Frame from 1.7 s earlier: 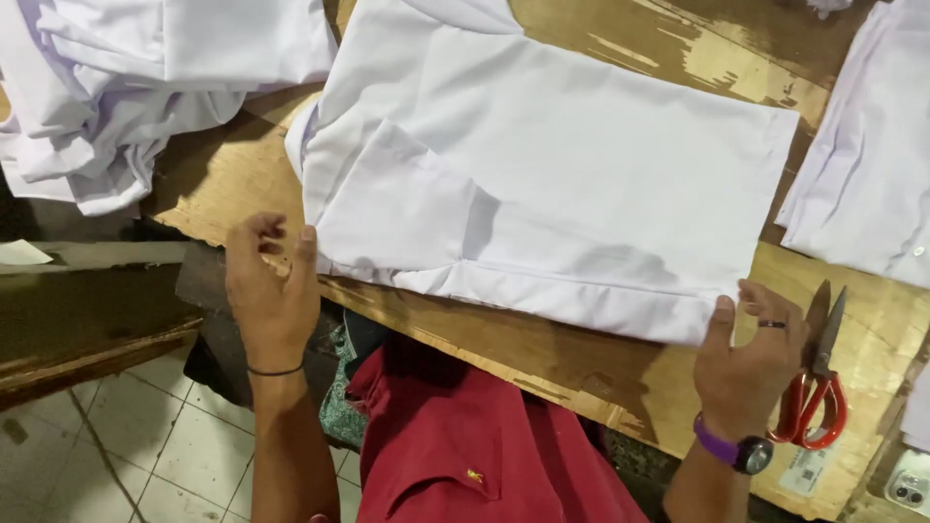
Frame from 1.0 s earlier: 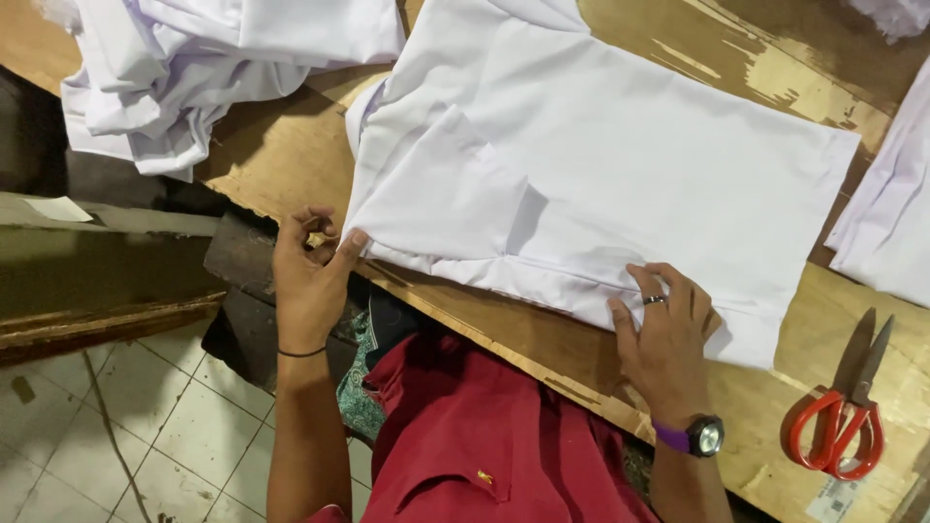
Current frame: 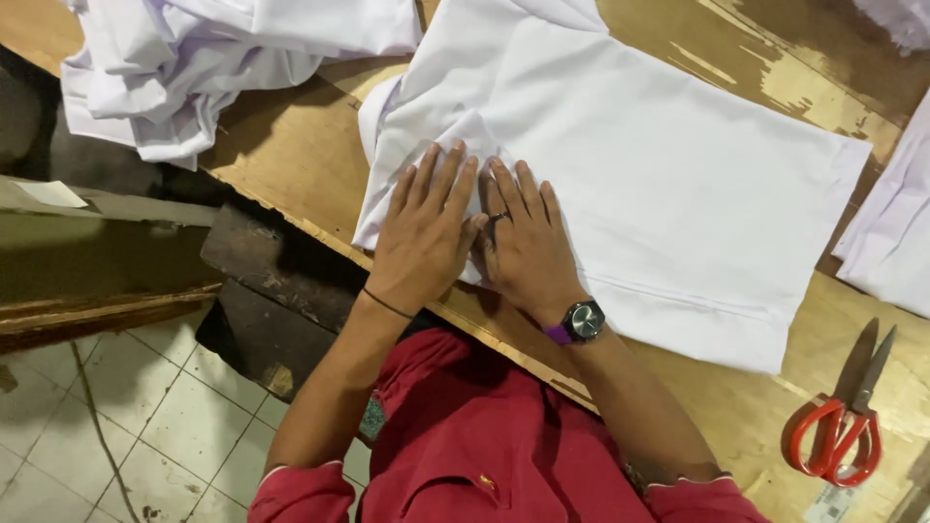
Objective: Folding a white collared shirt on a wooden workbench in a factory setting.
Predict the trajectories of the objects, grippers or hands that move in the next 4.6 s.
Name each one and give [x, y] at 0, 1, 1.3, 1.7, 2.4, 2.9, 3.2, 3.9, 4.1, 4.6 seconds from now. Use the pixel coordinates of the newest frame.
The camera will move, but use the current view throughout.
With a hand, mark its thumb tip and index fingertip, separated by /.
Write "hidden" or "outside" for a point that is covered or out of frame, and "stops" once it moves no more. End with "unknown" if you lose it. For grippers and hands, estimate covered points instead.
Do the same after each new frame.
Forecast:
white collared shirt: [596, 196] [608, 182] [605, 185] [617, 186] [625, 191] [612, 188] [617, 197] stops
left hand: [483, 213]/[474, 160] [453, 138]/[456, 126] [460, 151]/[444, 111] [411, 208]/[371, 176] [583, 315]/[584, 251] [583, 295]/[559, 228] [584, 307]/[583, 251] [743, 510]/outside [815, 500]/[833, 522] [517, 234]/[507, 174]
right hand: [481, 227]/[484, 177] [744, 350]/[751, 350] [755, 354]/[765, 350] [796, 372]/[812, 368] [653, 348]/[704, 309] [717, 361]/[764, 339] stops

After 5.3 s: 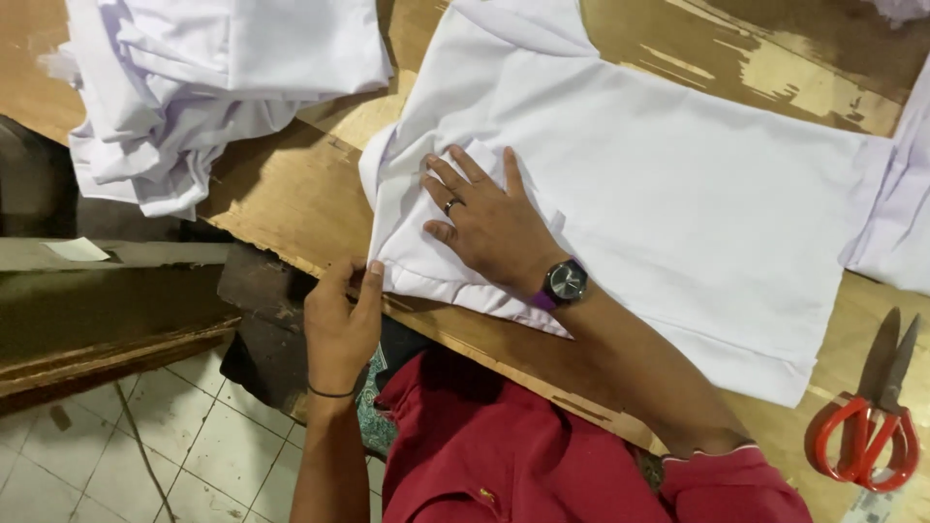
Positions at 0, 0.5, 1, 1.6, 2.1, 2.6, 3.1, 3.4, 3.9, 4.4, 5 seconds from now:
left hand: [374, 263]/[380, 273] [417, 175]/[355, 134] [393, 183]/[369, 162] [380, 134]/[384, 122] [396, 160]/[358, 137] [384, 197]/[369, 177] [379, 200]/[372, 198] [374, 210]/[367, 217] [356, 151]/[342, 144] outside/[485, 5] outside/[450, 28]
right hand: [422, 224]/[424, 177] [424, 108]/[425, 108] [404, 134]/[415, 126] [418, 131]/[413, 120] [410, 124]/[418, 111] [399, 142]/[397, 125] [400, 121]/[413, 117] [401, 105]/[425, 79] outside [813, 132]/[797, 105] [840, 142]/[821, 134]

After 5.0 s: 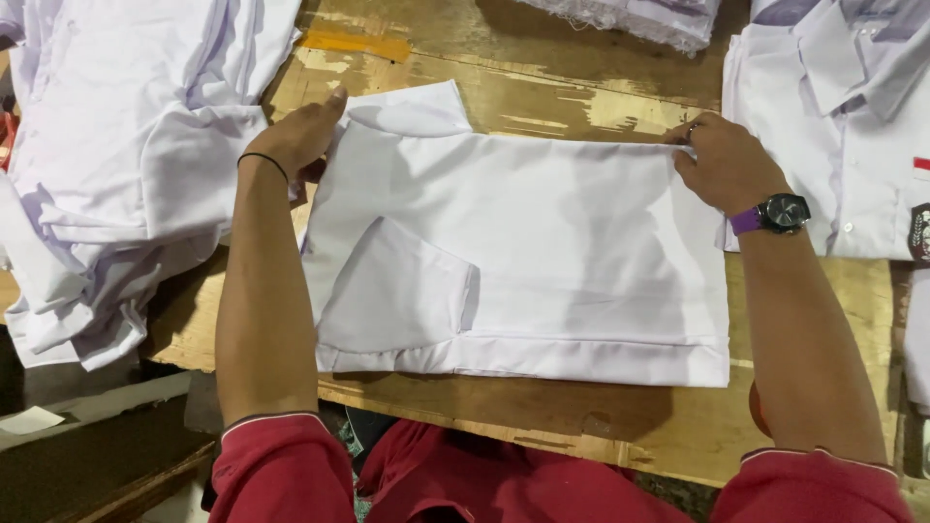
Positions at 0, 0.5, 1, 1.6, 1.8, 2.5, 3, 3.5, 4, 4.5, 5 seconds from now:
white collared shirt: [516, 259] [518, 257] [516, 255] [517, 265] [511, 270] [509, 276] [506, 275] [505, 281] [511, 277] [502, 273] [499, 270]
left hand: [340, 84]/[334, 143] [337, 92]/[359, 47] [352, 117]/[362, 104] [360, 111]/[361, 123] [352, 122]/[332, 149] [355, 211]/[340, 214] [347, 221]/[347, 192] [327, 208]/[345, 171] [348, 183]/[340, 180] [353, 161]/[331, 130] [436, 302]/[434, 276]
right hand: [684, 152]/[671, 148] [699, 158]/[689, 146] [696, 161]/[692, 153] [699, 171]/[705, 166] [703, 187]/[703, 181] [713, 232]/[693, 222] [510, 128]/[503, 112] [409, 178]/[413, 146] [436, 313]/[441, 300] [496, 275]/[492, 255] [687, 233]/[694, 213]

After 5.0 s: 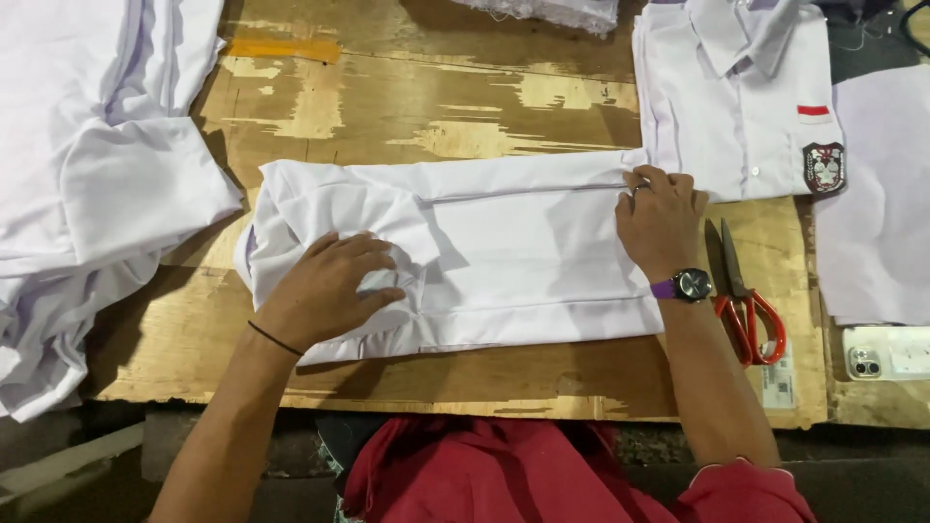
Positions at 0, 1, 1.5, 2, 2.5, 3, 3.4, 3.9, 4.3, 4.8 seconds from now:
white collared shirt: [458, 254] [460, 251] [463, 250] [465, 248] [450, 249] [451, 255] [441, 250] [477, 240] [501, 244] [499, 250]
left hand: [399, 290]/[394, 267] [459, 269]/[418, 211] [459, 289]/[446, 241] [277, 170]/[272, 168] [263, 157]/[256, 158] [280, 228]/[260, 238] [255, 200]/[239, 189] [335, 79]/[351, 69] [406, 16]/outside [368, 111]/[358, 94]
right hand: [624, 197]/[628, 179] [569, 176]/[600, 146] [570, 175]/[602, 143] [544, 149]/[556, 135] [577, 152]/[592, 152] [603, 162]/[604, 158] [609, 169]/[619, 172] [668, 256]/[667, 269] [660, 329]/[658, 332] [649, 362]/[643, 371]

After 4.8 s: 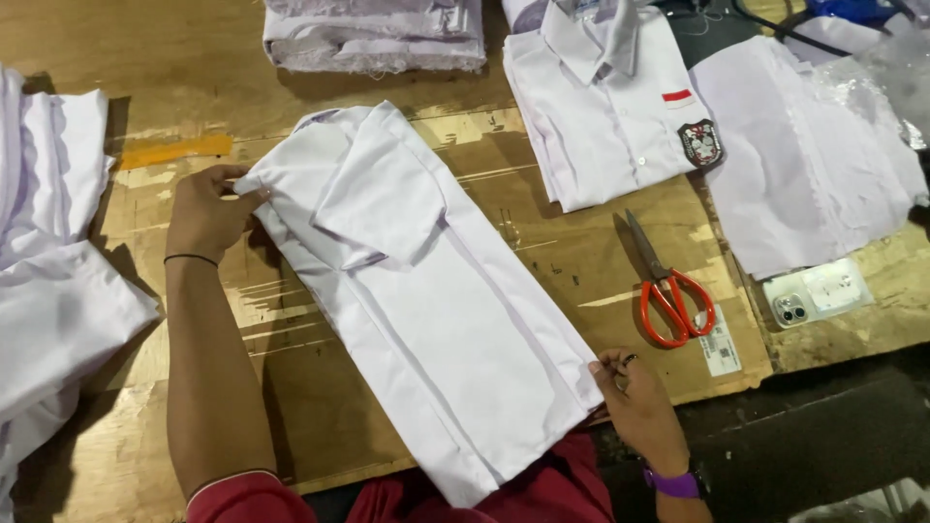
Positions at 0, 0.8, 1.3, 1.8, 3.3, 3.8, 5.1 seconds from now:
left hand: [266, 191]/[255, 176] [270, 174]/[274, 178] [265, 160]/[257, 143] [282, 155]/[270, 160] [427, 95]/[429, 72] [430, 95]/[429, 100] unknown
right hand: [593, 362]/[594, 370] [487, 186]/[492, 184] [411, 108]/[408, 106] [428, 100]/[428, 89] [436, 120]/[461, 139] [450, 137]/[466, 165] [593, 361]/[615, 381]

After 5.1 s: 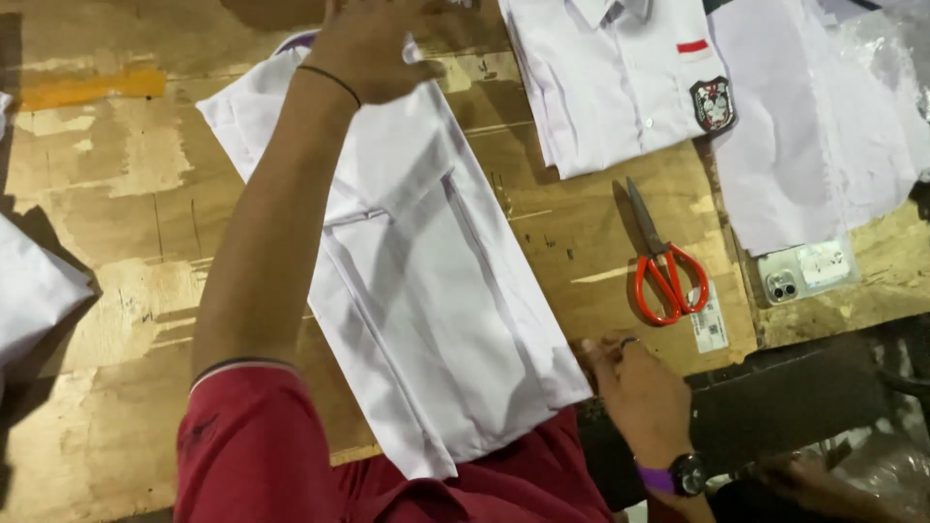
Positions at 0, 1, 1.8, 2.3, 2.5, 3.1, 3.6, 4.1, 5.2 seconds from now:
white collared shirt: [407, 254] [406, 260] [410, 251] [411, 258] [406, 255] [407, 243] [394, 250] [345, 194] [377, 210]
right hand: [583, 342]/[603, 360] [546, 438]/[547, 369] [230, 176]/[223, 122] [214, 150]/[207, 115] [202, 137]/[231, 129] [188, 133]/[249, 114] [223, 202]/[210, 149] [163, 145]/[152, 92] [344, 79]/[342, 30]

